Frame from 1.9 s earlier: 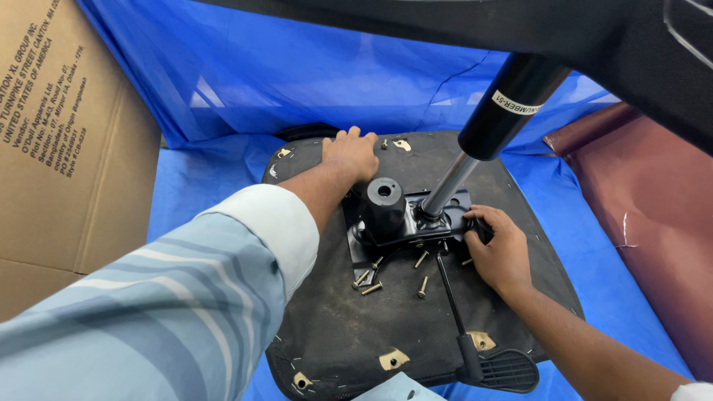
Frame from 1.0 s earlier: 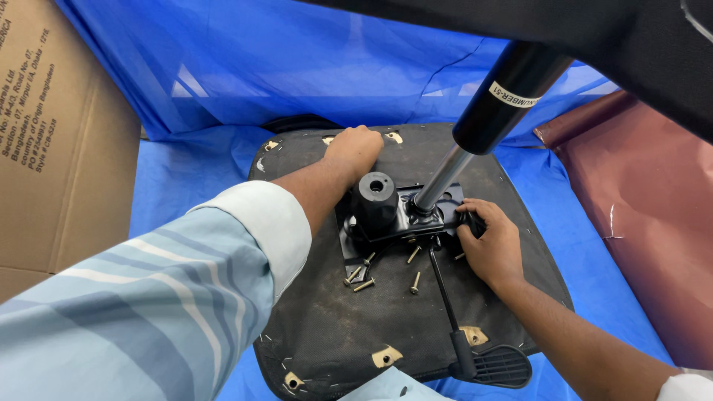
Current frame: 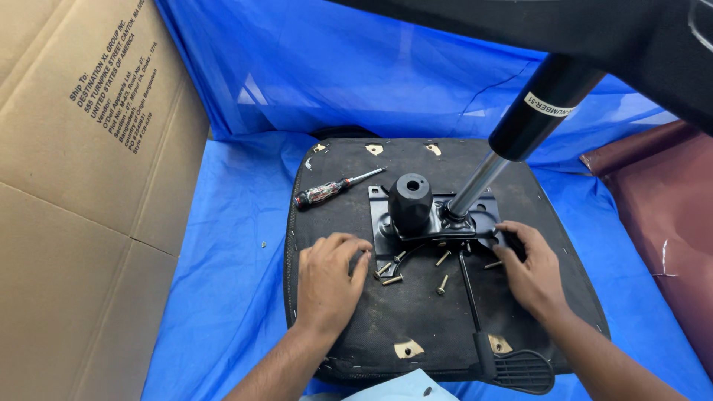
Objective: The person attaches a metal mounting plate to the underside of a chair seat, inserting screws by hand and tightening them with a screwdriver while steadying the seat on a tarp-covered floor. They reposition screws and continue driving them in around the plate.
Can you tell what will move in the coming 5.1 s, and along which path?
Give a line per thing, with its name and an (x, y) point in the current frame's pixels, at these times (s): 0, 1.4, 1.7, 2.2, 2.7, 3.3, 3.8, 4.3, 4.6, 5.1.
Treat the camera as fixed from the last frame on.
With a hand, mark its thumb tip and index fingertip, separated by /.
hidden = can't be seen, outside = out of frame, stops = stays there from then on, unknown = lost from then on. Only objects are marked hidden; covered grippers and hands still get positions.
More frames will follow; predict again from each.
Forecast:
black chair seat: (435, 267) (437, 269) (434, 267) (435, 266) (433, 266) (442, 270) (451, 272) (445, 264) stops
chair base with gas cylinder and mounting plate: (534, 114) (528, 109) (525, 108) (528, 108) (521, 110) (529, 104) (521, 109) (511, 97) (509, 97) (514, 104)
silver screw: hidden hidden hidden hidden hidden (532, 307) (538, 322) (544, 325) stops
left hand: (367, 256)/(367, 252) (401, 294)/(401, 274) (400, 294)/(400, 269) (391, 294)/(400, 262) (395, 294)/(401, 267) (404, 329)/(402, 288) (417, 337)/(410, 294) (394, 323)/(386, 284) stops
right hand: (498, 246)/(500, 224) (459, 302)/(480, 272) (488, 295)/(492, 270) (524, 301)/(509, 270) (514, 301)/(501, 268) (525, 324)/(525, 292) (533, 324)/(530, 311) (540, 298)/(544, 276) (530, 289)/(531, 269) (510, 173)/(539, 134)

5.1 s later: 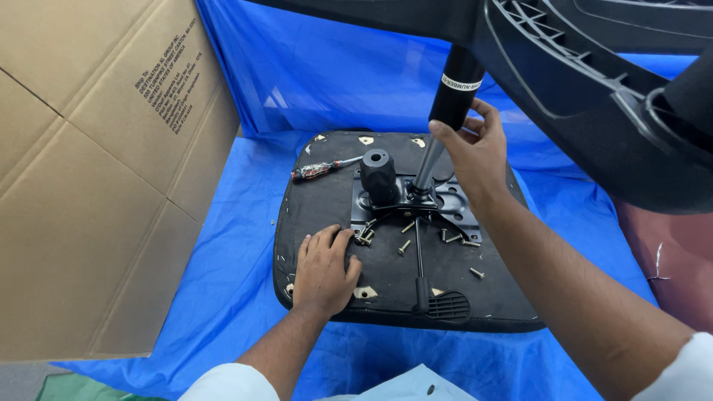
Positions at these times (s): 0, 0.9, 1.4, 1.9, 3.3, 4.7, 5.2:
silver screw: (477, 273) (477, 273) (477, 273) (476, 259) (484, 232) (474, 231) (474, 230)
right hand: (431, 133)/(462, 107) (420, 121)/(431, 109) (478, 185)/(481, 167) (477, 268)/(478, 256) (480, 238)/(482, 231) (481, 230)/(477, 231) (477, 229)/(474, 230)

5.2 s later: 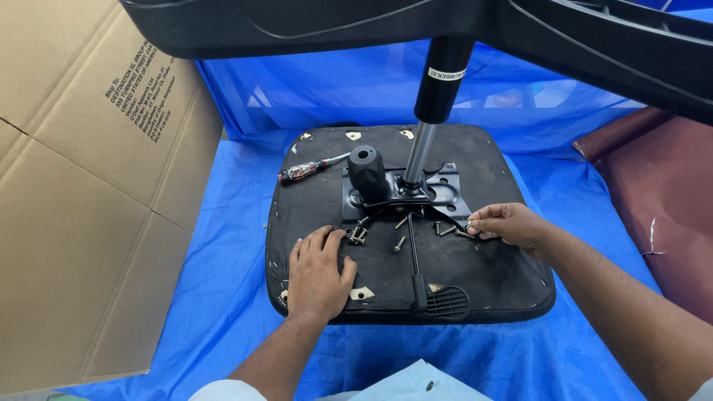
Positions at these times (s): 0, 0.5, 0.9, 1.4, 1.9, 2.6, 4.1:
screwdriver with patterned handle: (310, 168) (310, 168) (310, 168) (316, 164) (320, 189) (384, 183) (505, 179)
silver screw: (465, 235) (471, 256) (482, 262) stops
left hand: (347, 257)/(338, 231) (348, 259)/(339, 232) (329, 222)/(319, 197) (311, 186)/(303, 162) (320, 201)/(308, 196) (397, 186)/(383, 179) (342, 262)/(326, 236)
right hand: (473, 223)/(471, 224) (470, 227)/(472, 228) (467, 228)/(472, 228) (466, 227)/(472, 226) (469, 227)/(473, 227) (458, 214)/(456, 189) (493, 190)/(498, 186)

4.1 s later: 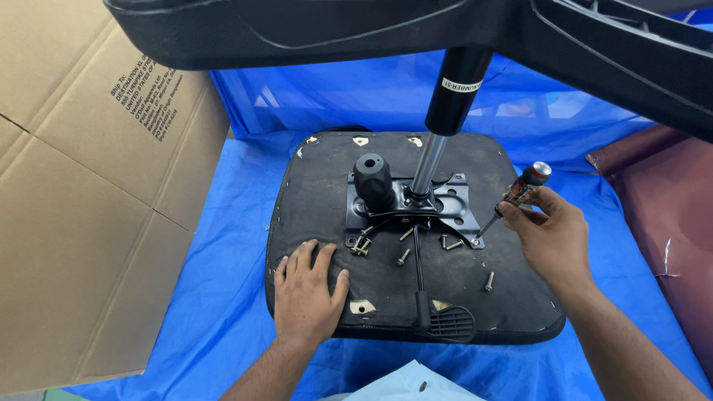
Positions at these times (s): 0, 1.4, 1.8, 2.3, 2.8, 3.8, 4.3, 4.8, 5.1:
screwdriver with patterned handle: (516, 196) (508, 200) (502, 195) (505, 195) (505, 199) (495, 193) (494, 190) (502, 192) (499, 194)
right hand: (503, 206)/(509, 201) (501, 175)/(523, 171) (510, 182)/(508, 176) (522, 178)/(509, 160) (504, 170)/(516, 160) (489, 170)/(489, 169) (500, 168)/(488, 159) (512, 170)/(504, 151) (498, 172)/(510, 165)

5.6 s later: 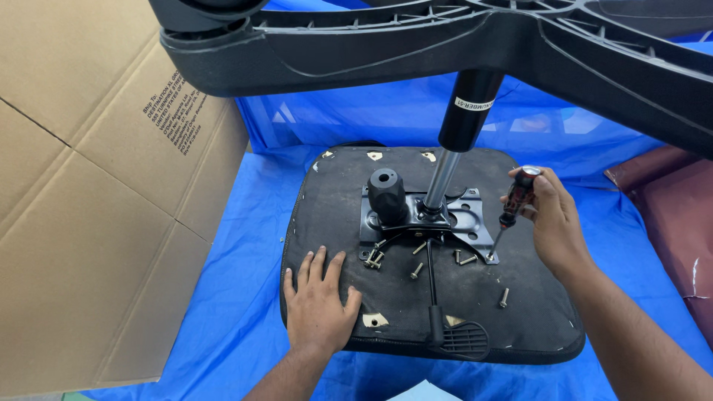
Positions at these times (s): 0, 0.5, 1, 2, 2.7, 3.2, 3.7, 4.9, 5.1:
right hand: (540, 178)/(514, 177) (509, 181)/(514, 172) (520, 183)/(525, 169) (518, 180)/(516, 176) (506, 184)/(518, 178) (524, 182)/(507, 169) (518, 188)/(530, 166) (510, 180)/(524, 173) (539, 175)/(519, 167)

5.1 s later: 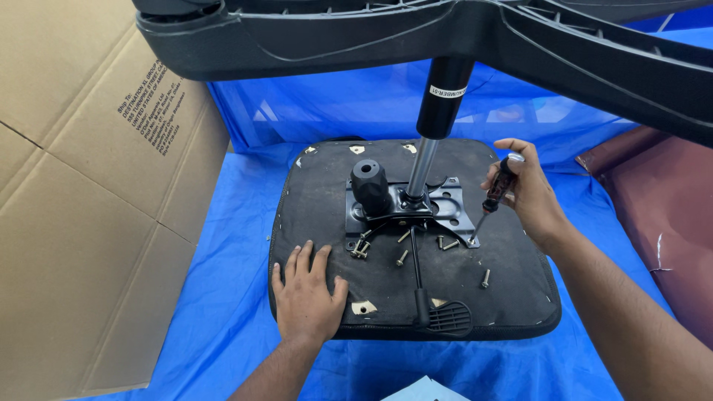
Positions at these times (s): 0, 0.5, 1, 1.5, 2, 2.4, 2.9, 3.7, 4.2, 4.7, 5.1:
right hand: (514, 160)/(496, 153) (492, 165)/(514, 152) (496, 165)/(495, 158) (518, 163)/(507, 149) (500, 161)/(521, 155) (501, 163)/(511, 153) (517, 162)/(506, 151) (495, 164)/(507, 158) (515, 165)/(496, 158) (507, 158)/(498, 156) (485, 166)/(500, 164)

